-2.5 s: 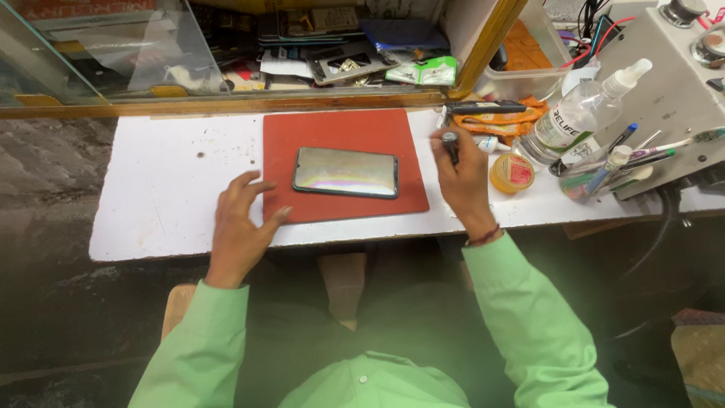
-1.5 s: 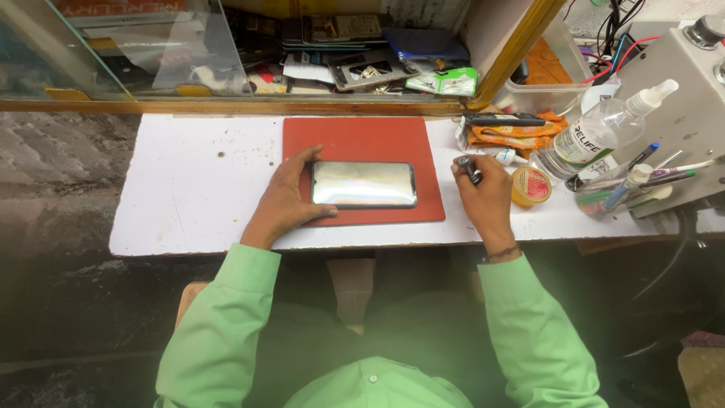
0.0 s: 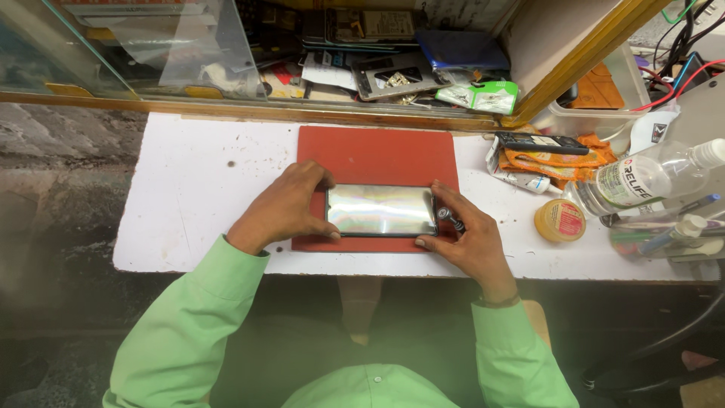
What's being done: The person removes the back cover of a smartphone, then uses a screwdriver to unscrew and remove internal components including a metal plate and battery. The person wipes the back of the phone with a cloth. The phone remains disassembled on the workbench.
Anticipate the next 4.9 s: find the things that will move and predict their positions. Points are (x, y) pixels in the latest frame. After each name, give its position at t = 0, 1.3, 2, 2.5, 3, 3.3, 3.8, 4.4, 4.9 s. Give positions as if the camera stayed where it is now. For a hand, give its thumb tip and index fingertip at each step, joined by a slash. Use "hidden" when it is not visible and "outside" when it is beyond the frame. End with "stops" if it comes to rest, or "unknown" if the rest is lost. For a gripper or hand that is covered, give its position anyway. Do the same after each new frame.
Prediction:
left hand: (335, 238)/(327, 188) (326, 186)/(322, 187) (343, 184)/(331, 182) (340, 184)/(324, 184) (338, 236)/(342, 193) (329, 228)/(345, 183) (322, 225)/(357, 183) (320, 228)/(350, 171) (322, 224)/(351, 176)

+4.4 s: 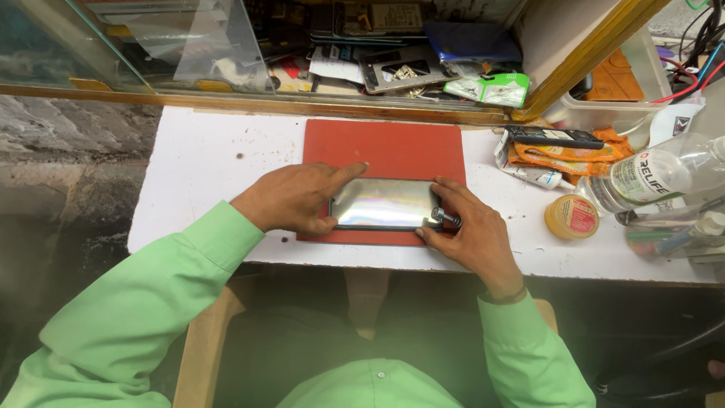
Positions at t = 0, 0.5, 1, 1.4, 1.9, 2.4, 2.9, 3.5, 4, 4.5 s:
smartphone: (385, 204) (385, 204) (385, 199) (383, 200) (384, 200) (384, 199) (384, 197) (404, 222) (435, 214) (414, 208)
teal phone back cover: hidden hidden hidden hidden hidden hidden hidden hidden (425, 225) (380, 208)
small gray screwdriver: (447, 218) (447, 216) (448, 213) (448, 211) (450, 212) (450, 212) (454, 212) (454, 224) (517, 212) (523, 217)
left hand: (327, 221)/(359, 166) (330, 217)/(359, 170) (336, 195)/(362, 176) (319, 198)/(329, 193) (324, 198)/(328, 191) (327, 191)/(331, 193) (329, 187)/(337, 181) (400, 250)/(402, 194) (442, 259)/(422, 193) (409, 245)/(381, 160)
right hand: (421, 231)/(434, 184) (420, 231)/(434, 184) (422, 230)/(433, 188) (422, 230)/(432, 189) (420, 229)/(432, 189) (418, 228)/(431, 187) (418, 228)/(430, 185) (444, 200)/(453, 198) (494, 196)/(482, 203) (487, 200)/(477, 204)

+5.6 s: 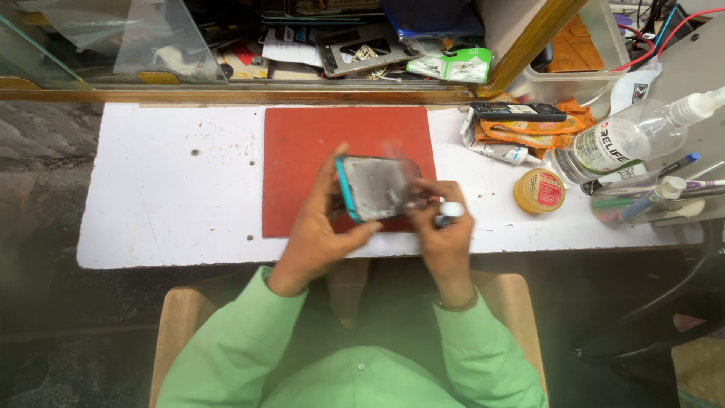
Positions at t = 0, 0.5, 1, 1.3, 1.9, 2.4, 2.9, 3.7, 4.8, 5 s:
smartphone: (379, 188) (364, 187) (362, 181) (367, 176) (351, 162) (351, 163) (354, 163) (353, 187) (352, 195) (351, 199)
teal phone back cover: (347, 190) (356, 195) (363, 199) (363, 189) hidden hidden hidden (321, 160) (347, 160) (352, 169)
small gray screwdriver: (447, 213) (442, 199) (446, 159) stops
left hand: (374, 230)/(341, 148) (322, 193)/(313, 158) (315, 183)/(312, 154) (305, 168)/(332, 148) (319, 166)/(335, 162) (320, 165)/(329, 148) (309, 158)/(323, 167) (307, 165)/(315, 186) (308, 167)/(314, 178) (314, 163)/(310, 180)
right hand: (415, 204)/(417, 189) (434, 202)/(438, 177) (407, 200)/(418, 158) (386, 209)/(381, 161) (366, 203)/(383, 152) (366, 205)/(386, 150) (364, 213)/(388, 153) (362, 225)/(388, 160) (360, 234)/(388, 171) (358, 239)/(387, 176)

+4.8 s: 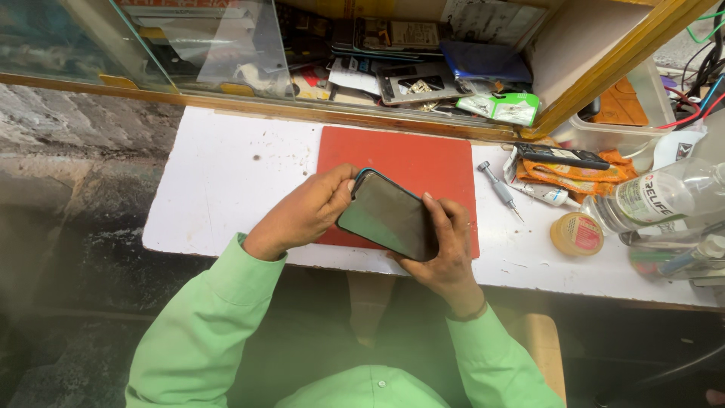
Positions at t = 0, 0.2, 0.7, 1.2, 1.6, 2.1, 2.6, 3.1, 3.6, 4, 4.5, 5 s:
smartphone: (389, 215) (387, 218) (398, 207) (397, 208) (401, 209) (403, 205) (404, 205) (404, 201) (408, 195) (400, 183) (418, 193) (439, 203)
teal phone back cover: (389, 181) (392, 190) (398, 205) (399, 205) (406, 204) (407, 201) (409, 201) (409, 197) (408, 191) (398, 180) (427, 187) (449, 192)
left hand: (353, 184)/(355, 195) (359, 180)/(351, 196) (358, 203)/(363, 192) (358, 200)/(355, 202) (392, 208)/(383, 205) (397, 200)/(384, 201) (389, 199)/(380, 200) (383, 197)/(380, 195) (375, 167)/(355, 140) (412, 197)/(368, 139) (438, 230)/(415, 151) (444, 235)/(433, 166)
right hand: (389, 254)/(426, 197) (387, 259)/(425, 202) (433, 216)/(433, 199) (434, 217)/(434, 200) (431, 215)/(430, 198) (429, 212)/(426, 197) (428, 211)/(426, 196) (428, 208)/(427, 193) (433, 203)/(441, 192) (413, 212)/(426, 196) (432, 203)/(426, 182) (456, 206)/(452, 177)

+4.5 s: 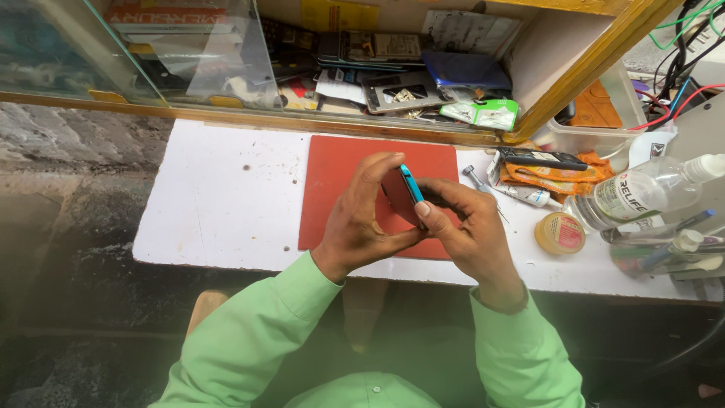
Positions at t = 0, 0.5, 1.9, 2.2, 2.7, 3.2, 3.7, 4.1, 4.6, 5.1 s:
smartphone: (406, 198) (427, 208) (381, 189) (379, 187) (379, 186) (372, 187) (368, 190) (361, 183) (362, 202) (353, 212)
teal phone back cover: (415, 192) (436, 196) (384, 187) (383, 185) (384, 180) (372, 184) (368, 186) (363, 176) (361, 191) (358, 206)
left hand: (427, 234)/(400, 157) (433, 239)/(418, 171) (412, 247)/(388, 190) (409, 244)/(388, 191) (417, 244)/(351, 159) (354, 183)/(353, 139) (337, 192)/(349, 146) (341, 195)/(347, 148) (352, 188)/(348, 147) (345, 178)/(342, 158)
right hand: (420, 207)/(414, 187) (443, 210)/(438, 182) (425, 241)/(411, 221) (407, 210)/(401, 198) (399, 203)/(402, 207) (384, 212)/(393, 216) (379, 209)/(391, 217) (376, 187)/(388, 200) (345, 158)/(358, 171) (362, 245)/(368, 200)

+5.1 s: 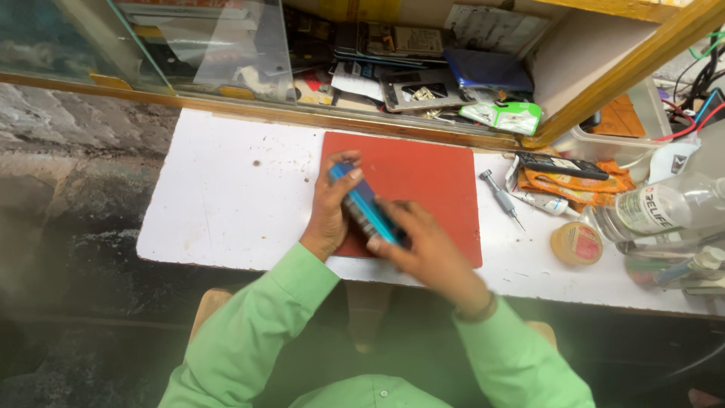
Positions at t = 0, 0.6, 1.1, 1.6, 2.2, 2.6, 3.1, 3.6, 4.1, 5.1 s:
smartphone: (362, 211) (383, 187) (381, 196) (385, 199) (398, 184) (424, 167) (422, 168) (412, 180) (408, 198) (382, 209)
teal phone back cover: (368, 205) (382, 192) (380, 201) (382, 204) (364, 222) (351, 213) (224, 144) (267, 183) (224, 166) (224, 166)
left hand: (355, 175)/(352, 154) (347, 165)/(343, 140) (333, 170)/(335, 167) (337, 173)/(336, 165) (325, 175)/(342, 148) (308, 162)/(330, 142) (187, 104)/(177, 83) (284, 236)/(266, 201) (279, 226)/(266, 194) (359, 205)/(333, 190)
right hand: (372, 246)/(379, 200) (419, 224)/(438, 213) (402, 238)/(434, 198) (439, 236)/(411, 201) (456, 202)/(418, 196) (492, 190)/(442, 177) (491, 189)/(443, 174) (464, 189)/(436, 190) (458, 204)/(442, 211) (440, 251)/(446, 217)

